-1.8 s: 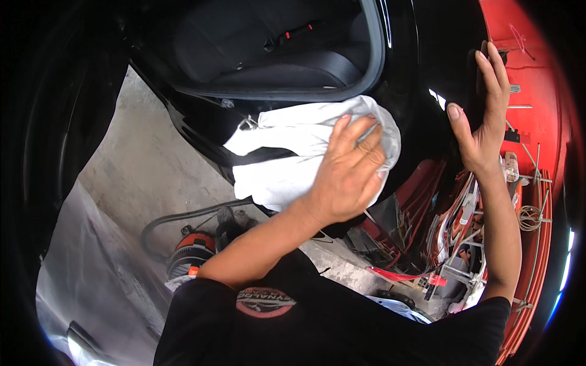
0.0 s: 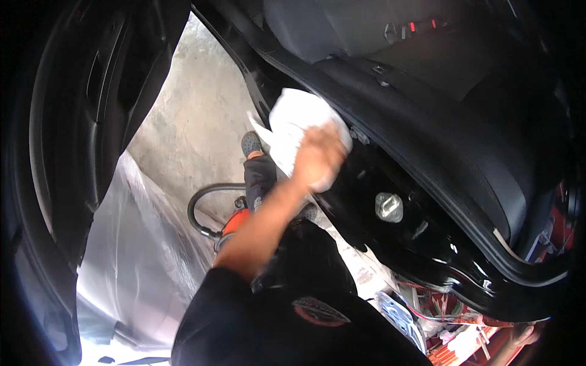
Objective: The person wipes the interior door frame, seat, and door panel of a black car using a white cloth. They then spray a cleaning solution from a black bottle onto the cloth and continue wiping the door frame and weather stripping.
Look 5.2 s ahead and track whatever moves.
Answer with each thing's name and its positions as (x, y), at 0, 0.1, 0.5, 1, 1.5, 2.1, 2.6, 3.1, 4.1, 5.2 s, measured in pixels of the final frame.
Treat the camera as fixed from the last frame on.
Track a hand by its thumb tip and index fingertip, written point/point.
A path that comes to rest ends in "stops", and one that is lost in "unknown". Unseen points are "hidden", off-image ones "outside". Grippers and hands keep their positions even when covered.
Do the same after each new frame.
white cloth: (300, 131) (309, 147) (306, 140) (251, 75) (239, 52) (223, 18) (194, 8) (210, 17) outside (246, 95)
left hand: (321, 131)/(319, 127) (332, 139)/(330, 138) (350, 176)/(352, 156) (267, 61)/(259, 59) (250, 43)/(247, 35) (231, 19)/(224, 17) outside (207, 3)/(204, 4) outside (246, 81)/(250, 81)

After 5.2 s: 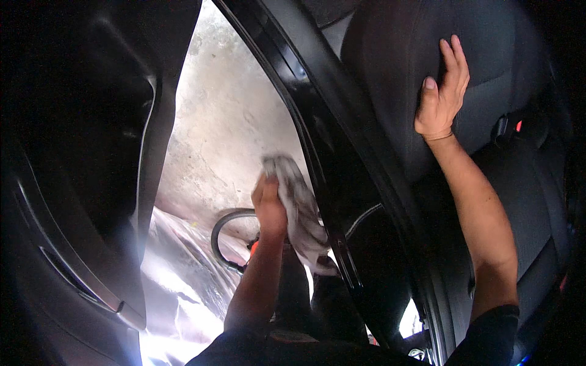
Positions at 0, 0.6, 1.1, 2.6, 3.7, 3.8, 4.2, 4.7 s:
white cloth: (295, 206) (301, 147) (292, 11) (347, 230) (210, 293) (195, 261) (235, 300) (240, 234)
left hand: (294, 180)/(297, 173) (323, 149)/(323, 127) (301, 27)/(302, 7) (335, 239)/(344, 236) (190, 277)/(182, 256) (189, 275)/(177, 244) (198, 288)/(199, 274) (174, 285)/(156, 254)
right hand: (428, 77)/(442, 37) (429, 81)/(440, 45) (430, 84)/(437, 50) (401, 60)/(421, 37) (203, 301)/(200, 281) (220, 281)/(227, 262) (234, 304)/(240, 289) (222, 249)/(213, 189)

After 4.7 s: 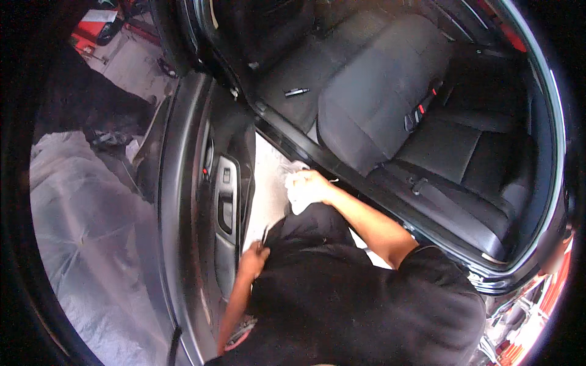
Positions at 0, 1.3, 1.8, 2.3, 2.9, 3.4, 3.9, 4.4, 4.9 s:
white cloth: (299, 189) (321, 93) (315, 1) (294, 7) (330, 40) (301, 47) (295, 59) (274, 85) (231, 76)
black spray bottle: (296, 92) (296, 92) (296, 92) (296, 92) (296, 92) (290, 97) (298, 99) (290, 124) (289, 149)
left hand: (269, 250)/(260, 238) (269, 206)/(266, 202) (272, 125)/(272, 125) (277, 43)/(259, 38) (314, 89)/(307, 91) (305, 97)/(302, 95) (304, 99)/(295, 102) (298, 126)/(286, 129) (301, 154)/(297, 160)
right hand: (295, 190)/(291, 182) (335, 54)/(328, 47) outside outside (331, 6)/(320, 14) (311, 32)/(305, 39) (301, 43)/(297, 45) (270, 86)/(266, 84) (231, 76)/(231, 80)

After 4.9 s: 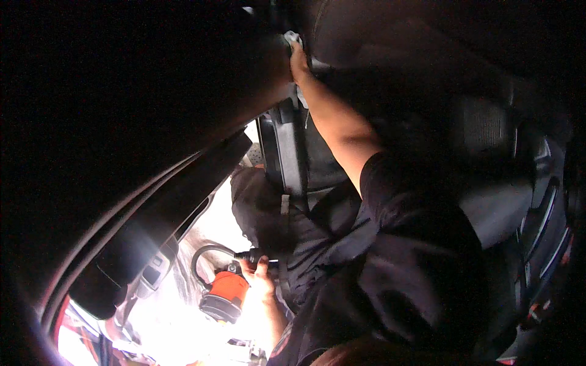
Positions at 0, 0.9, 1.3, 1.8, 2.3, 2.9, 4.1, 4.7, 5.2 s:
white cloth: (294, 44) (300, 52) (272, 19) (298, 98) (291, 156) (152, 232) hidden (265, 267) outside
black spray bottle: (255, 257) (262, 279) (260, 271) (265, 273) (264, 263) (260, 259) (254, 254) (255, 257) (233, 361)
left hand: (266, 263)/(260, 258) (275, 279)/(260, 264) (270, 271)/(260, 260) (276, 270)/(261, 258) (276, 266)/(264, 257) (268, 258)/(259, 254) (254, 253)/(250, 244) (263, 262)/(249, 251) outside/(209, 363)
right hand: (290, 47)/(290, 46) (304, 51)/(297, 45) (264, 62)/(253, 52) (246, 10)/(236, 8) (174, 96)/(205, 60) (54, 174)/(36, 153) unknown

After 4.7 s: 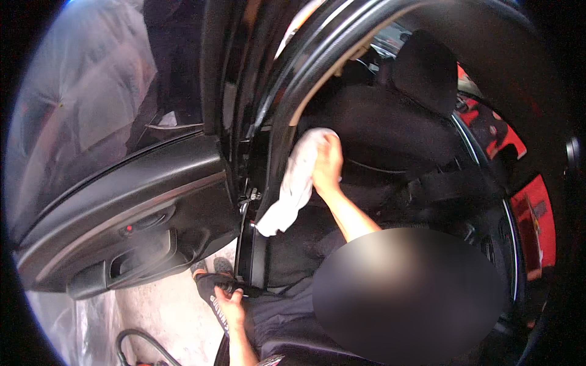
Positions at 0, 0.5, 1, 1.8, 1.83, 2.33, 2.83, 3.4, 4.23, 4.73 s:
white cloth: (298, 178) (295, 214) (308, 202) (279, 259) (280, 258) (307, 235) (304, 221) (300, 219) (302, 224) (304, 129)
black spray bottle: (229, 288) (253, 264) (257, 212) (270, 203) (276, 206) (243, 218) (271, 240) (282, 252) (284, 256) (260, 275)
left hand: (237, 292)/(224, 283) (260, 263)/(244, 240) (279, 212)/(253, 192) (282, 210)/(276, 185) (284, 218)/(280, 192) (265, 212)/(237, 190) (281, 245)/(261, 190) (300, 242)/(280, 200) (296, 229)/(293, 207) (263, 255)/(252, 230)
right hand: (312, 137)/(309, 133) (320, 176)/(305, 157) (336, 205)/(312, 177) (306, 207)/(308, 210) (300, 222)/(305, 221) (311, 199)/(312, 202) (320, 199)/(301, 201) (324, 203)/(298, 205) (321, 211)/(297, 217) (285, 128)/(289, 112)

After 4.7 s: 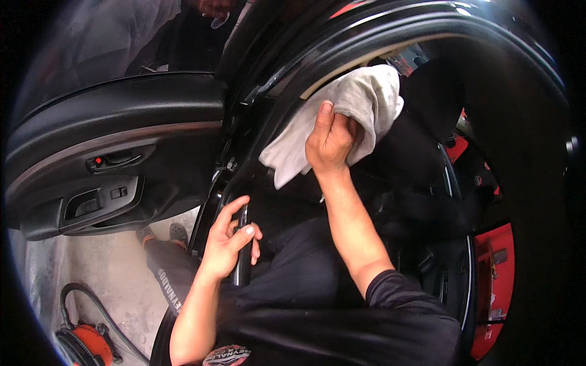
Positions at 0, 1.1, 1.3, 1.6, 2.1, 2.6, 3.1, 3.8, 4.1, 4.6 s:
white cloth: (341, 114) (334, 105) (411, 61) (382, 68) (422, 78) (413, 85) (287, 111) (240, 185) (240, 171) (245, 155)
black spray bottle: (243, 249) (207, 270) (191, 260) (192, 270) (193, 272) (193, 268) (188, 264) (193, 273) (199, 272) (192, 271)
left hand: (253, 228)/(246, 200) (208, 256)/(202, 244) (192, 256)/(188, 247) (197, 257)/(193, 247) (189, 257)/(184, 249) (192, 255)/(188, 245) (190, 253)/(188, 245) (188, 257)/(185, 252) (198, 255)/(195, 252) (188, 256)/(188, 253)
right hand: (324, 106)/(332, 94) (319, 88)/(323, 81) (372, 53)/(374, 45) (385, 45)/(385, 31) (406, 52)/(413, 35) (385, 46)/(395, 28) (287, 102)/(292, 82) (255, 178)/(248, 172) (254, 165)/(252, 162) (257, 149)/(256, 142)

